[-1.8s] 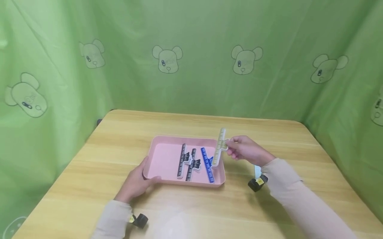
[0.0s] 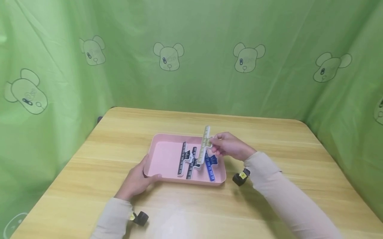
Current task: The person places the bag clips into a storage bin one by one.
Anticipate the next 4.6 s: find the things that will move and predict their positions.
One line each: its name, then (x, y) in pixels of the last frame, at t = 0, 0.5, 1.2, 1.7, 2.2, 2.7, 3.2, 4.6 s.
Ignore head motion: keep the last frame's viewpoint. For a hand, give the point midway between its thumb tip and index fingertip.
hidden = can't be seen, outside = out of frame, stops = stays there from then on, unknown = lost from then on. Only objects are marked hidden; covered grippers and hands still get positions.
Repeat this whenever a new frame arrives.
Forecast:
clear yellowish bag clip: (205, 145) (201, 145) (196, 144) (193, 144) (188, 145) (186, 145) (184, 145) (172, 159)
right hand: (219, 143) (215, 142) (210, 142) (207, 142) (203, 143) (200, 142) (197, 143) (190, 147)

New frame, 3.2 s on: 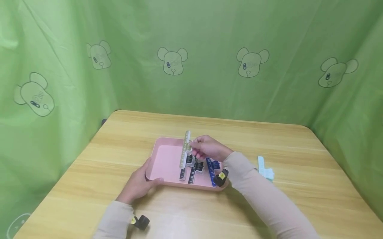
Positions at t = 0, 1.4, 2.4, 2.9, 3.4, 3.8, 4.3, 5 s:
clear yellowish bag clip: (186, 149) (175, 162) (171, 162) stops
right hand: (199, 147) (193, 150) (209, 147) (232, 150) (262, 158) (280, 168) (276, 173) (273, 165)

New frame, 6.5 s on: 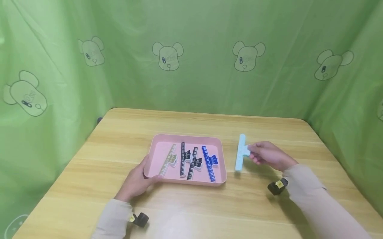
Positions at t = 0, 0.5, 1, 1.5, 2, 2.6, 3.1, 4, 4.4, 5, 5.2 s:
light blue bag clip: (242, 152) (232, 149) (223, 147) (215, 147) (210, 147) (203, 147) (198, 147) (186, 148) (181, 149) (171, 150) (167, 150)
right hand: (256, 150) (247, 147) (237, 145) (229, 144) (223, 144) (217, 143) (212, 142) (200, 143) (195, 144) (184, 145) (181, 145)

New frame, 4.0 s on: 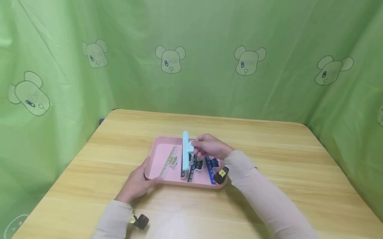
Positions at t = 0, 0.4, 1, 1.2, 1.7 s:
light blue bag clip: (187, 150) (182, 151) (172, 152) (168, 152) hidden
right hand: (201, 145) (196, 146) (185, 147) (182, 147) unknown

